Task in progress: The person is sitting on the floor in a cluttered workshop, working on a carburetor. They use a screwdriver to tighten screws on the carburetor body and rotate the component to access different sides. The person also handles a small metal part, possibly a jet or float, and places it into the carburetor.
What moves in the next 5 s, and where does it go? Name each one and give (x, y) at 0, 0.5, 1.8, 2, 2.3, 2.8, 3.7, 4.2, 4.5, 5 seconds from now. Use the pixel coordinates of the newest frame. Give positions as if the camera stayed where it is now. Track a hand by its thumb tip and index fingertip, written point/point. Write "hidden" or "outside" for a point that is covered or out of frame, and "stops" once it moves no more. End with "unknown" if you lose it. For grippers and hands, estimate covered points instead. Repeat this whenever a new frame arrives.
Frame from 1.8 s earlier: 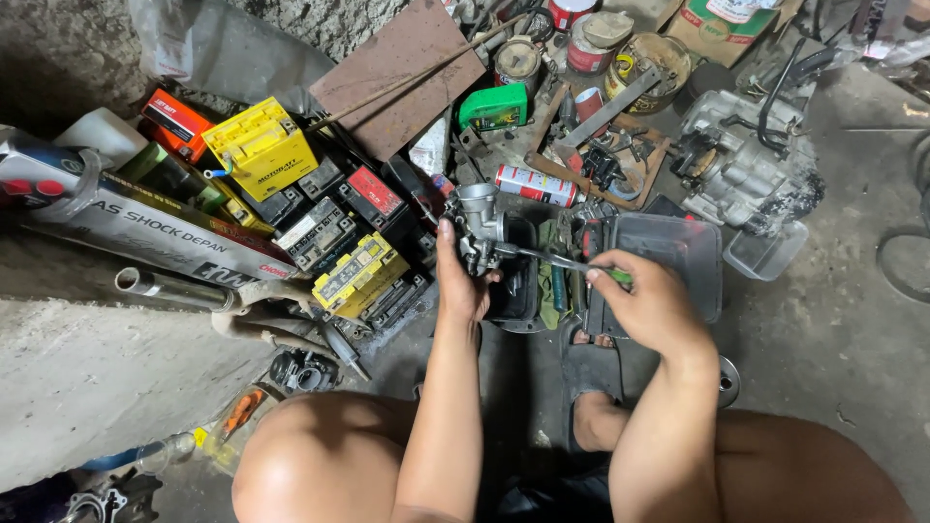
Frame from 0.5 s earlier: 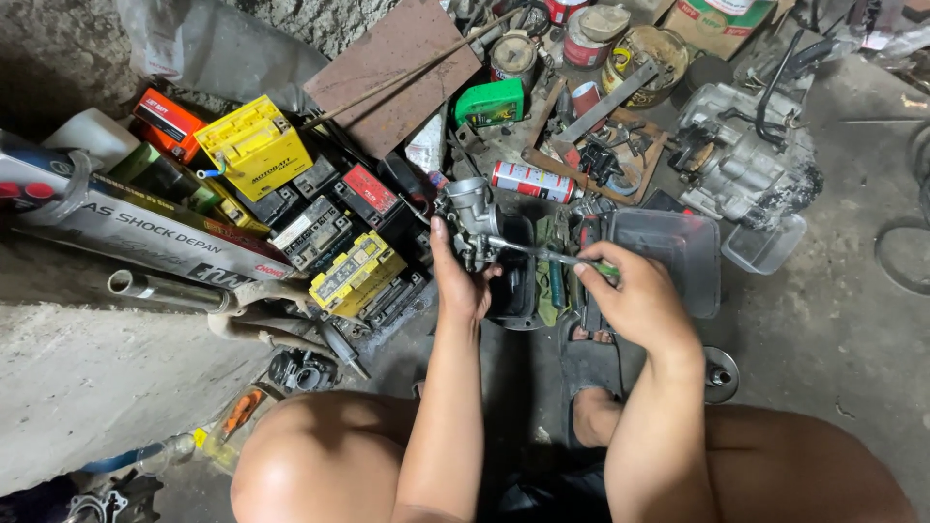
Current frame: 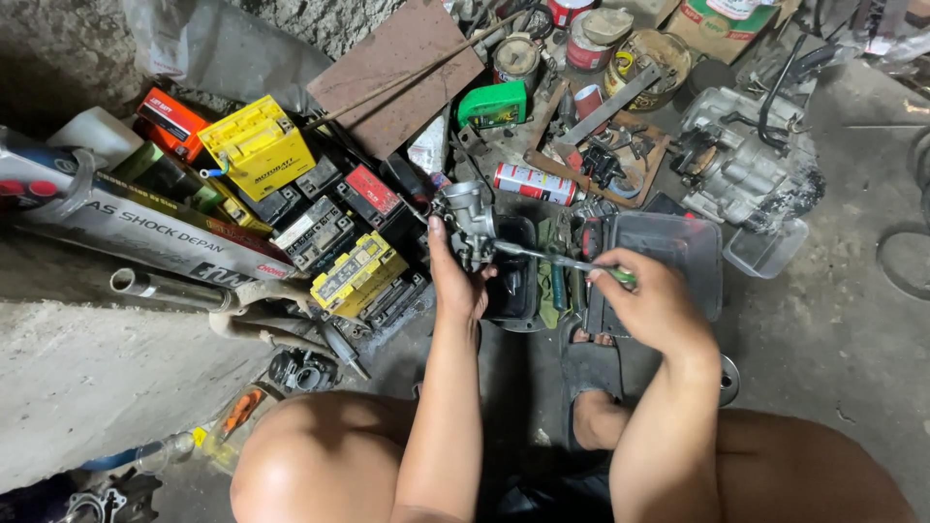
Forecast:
silver metal carburetor: (468, 225) (469, 225) (460, 223) (448, 224) (457, 223) (474, 221) (488, 227) (504, 245) (516, 261) (521, 265)
green-handled toothbrush: (565, 261) (555, 255) (557, 261) (549, 285) (538, 291) (564, 246) (579, 242) (615, 237) (584, 240) (575, 257)
left hand: (434, 210)/(450, 211) (422, 205)/(467, 210) (434, 199)/(456, 215) (408, 200)/(448, 215) (412, 203)/(468, 216) (459, 207)/(457, 222) (508, 214)/(454, 226) (528, 268)/(487, 237) (530, 290)/(496, 243) (533, 297)/(494, 248)
right hand: (597, 280)/(592, 264) (589, 274)/(583, 256) (594, 277)/(587, 261) (580, 289)/(578, 282) (559, 299)/(561, 297) (590, 251)/(601, 251) (601, 248)/(610, 250) (634, 234)/(643, 248) (616, 245)/(628, 254) (603, 256)/(614, 262)

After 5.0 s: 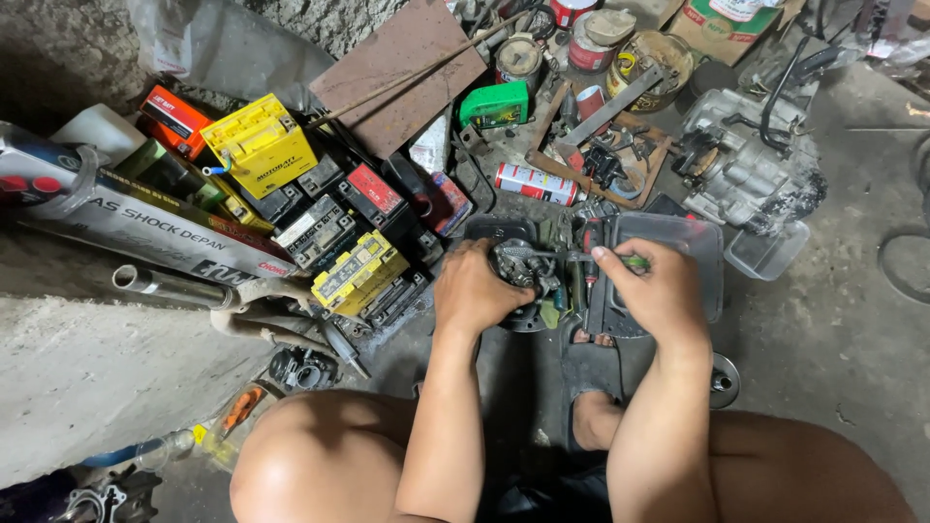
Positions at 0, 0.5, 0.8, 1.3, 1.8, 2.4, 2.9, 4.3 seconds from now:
green-handled toothbrush: (574, 257) (564, 262) (571, 261) (578, 260) (580, 262) (585, 258) (599, 252) (603, 257)
left hand: (532, 297)/(493, 248) (533, 301)/(499, 247) (530, 296)/(496, 243) (531, 297)/(498, 243) (526, 297)/(499, 240) (525, 296)/(502, 240) (521, 298)/(512, 223) (525, 305)/(525, 232)
right hand: (602, 256)/(613, 262) (592, 264)/(601, 263) (599, 262)/(610, 263) (602, 259)/(612, 262) (606, 264)/(613, 261) (609, 258)/(622, 258) (629, 252)/(636, 264) (619, 260)/(643, 254)

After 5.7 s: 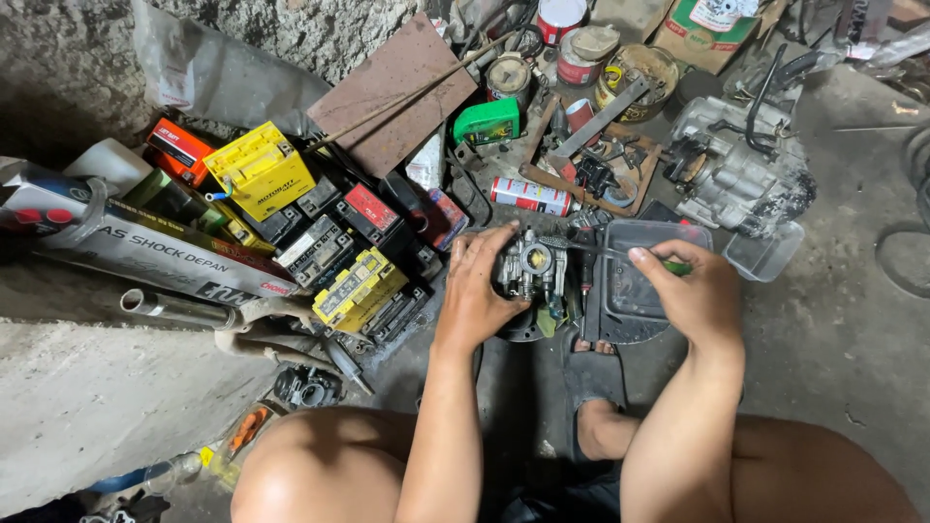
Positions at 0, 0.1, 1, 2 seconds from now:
silver metal carburetor: (532, 267) (536, 267) (534, 264) (470, 233)
green-handled toothbrush: (612, 253) (607, 252) (609, 246) (562, 278)
left hand: (526, 304)/(515, 224) (529, 304)/(520, 228) (529, 300)/(513, 224) (494, 258)/(445, 211)
right hand: (634, 257)/(648, 259) (631, 254)/(642, 258) (631, 250)/(641, 257) (586, 271)/(601, 276)

